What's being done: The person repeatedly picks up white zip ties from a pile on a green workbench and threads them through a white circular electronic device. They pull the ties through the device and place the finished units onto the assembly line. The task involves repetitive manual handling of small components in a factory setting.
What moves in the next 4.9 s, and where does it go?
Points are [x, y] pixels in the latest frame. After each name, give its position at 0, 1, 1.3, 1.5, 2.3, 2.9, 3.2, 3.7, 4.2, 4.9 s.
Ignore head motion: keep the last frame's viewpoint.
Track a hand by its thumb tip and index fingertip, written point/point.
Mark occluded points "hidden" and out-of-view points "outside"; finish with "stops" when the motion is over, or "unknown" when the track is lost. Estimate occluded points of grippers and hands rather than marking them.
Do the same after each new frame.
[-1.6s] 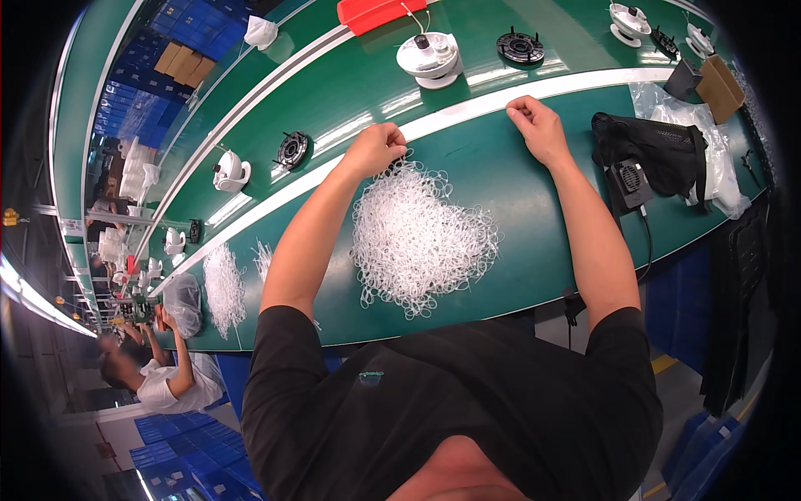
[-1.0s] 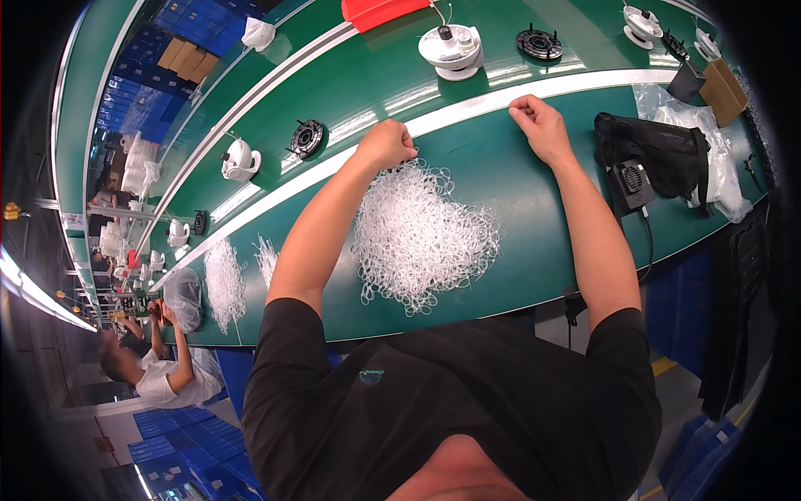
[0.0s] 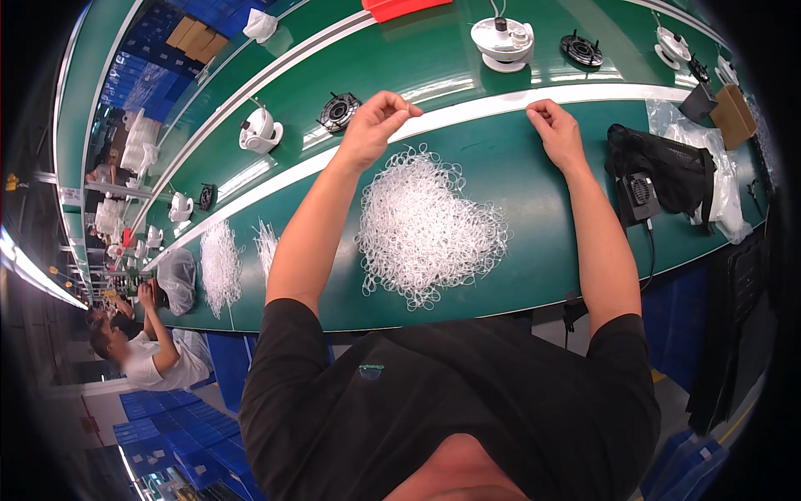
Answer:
white circular device: [259, 132] [272, 121] [268, 121] [265, 108] [552, 149] [552, 139] [551, 137] [556, 135] stops
left hand: [408, 112]/[405, 113] [264, 132]/[270, 132] [271, 131]/[275, 128] [274, 122]/[280, 116] [499, 141]/[502, 145] [501, 124]/[494, 134] [486, 116]/[483, 119] [499, 76]/[499, 76] [525, 98]/[520, 97] [509, 114]/[515, 107]
right hand: [530, 111]/[530, 111] [535, 114]/[537, 113] [533, 113]/[534, 110] [523, 107]/[522, 96] [553, 105]/[546, 105] [559, 95]/[545, 95] [547, 100]/[537, 93] [538, 101]/[530, 92] [538, 101]/[529, 92] [534, 111]/[534, 107]

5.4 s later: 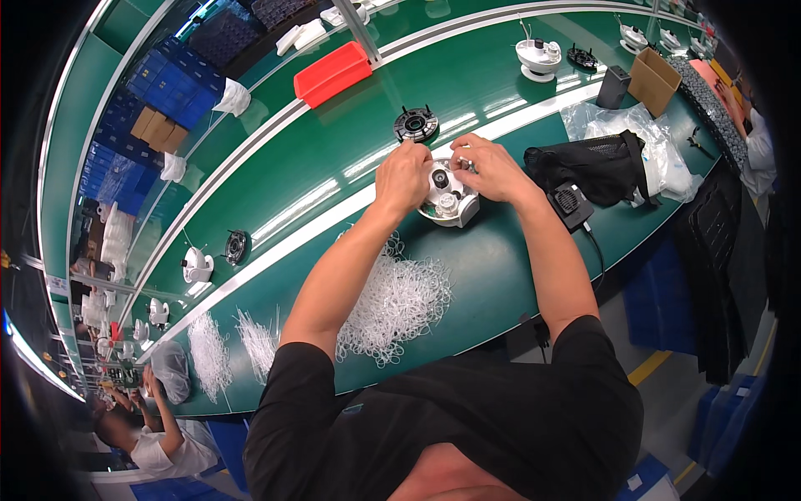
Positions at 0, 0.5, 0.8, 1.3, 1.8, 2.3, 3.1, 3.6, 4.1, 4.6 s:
white circular device: [448, 193] [434, 177] [351, 138] stops
white circular device: [196, 266] [196, 266] [196, 266] [196, 266] [196, 266] [196, 266] [195, 247] [292, 217] [393, 198] [419, 197]
left hand: [428, 163]/[424, 161] [410, 167]/[417, 173] [341, 141]/[348, 145] [365, 221]/[356, 217] [369, 210]/[364, 208] [246, 224]/[248, 223] [222, 242]/[226, 239] [331, 202]/[339, 195] [392, 200]/[396, 194] [411, 200]/[414, 200]
right hand: [460, 173]/[458, 164] [476, 140]/[473, 144] [468, 147]/[468, 147] [464, 154]/[466, 149] [466, 156]/[467, 152] [472, 155]/[472, 153] [462, 151]/[462, 148] [371, 170]/[374, 168] [440, 152]/[439, 146] [456, 173]/[449, 151]

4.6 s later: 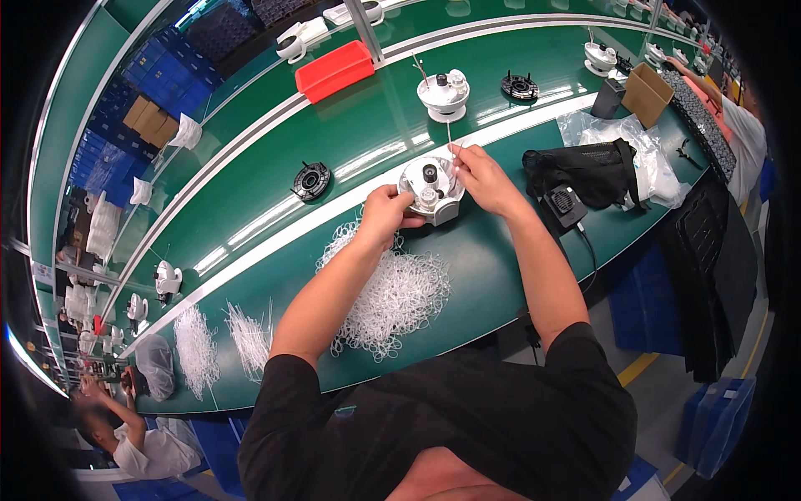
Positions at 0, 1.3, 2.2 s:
white circular device: [432, 188] [449, 190] [451, 187]
left hand: [412, 195]/[414, 196] [423, 195]/[419, 201] [440, 159]/[438, 154]
right hand: [458, 170]/[451, 149] [456, 149]/[449, 148] [449, 160]/[443, 144]

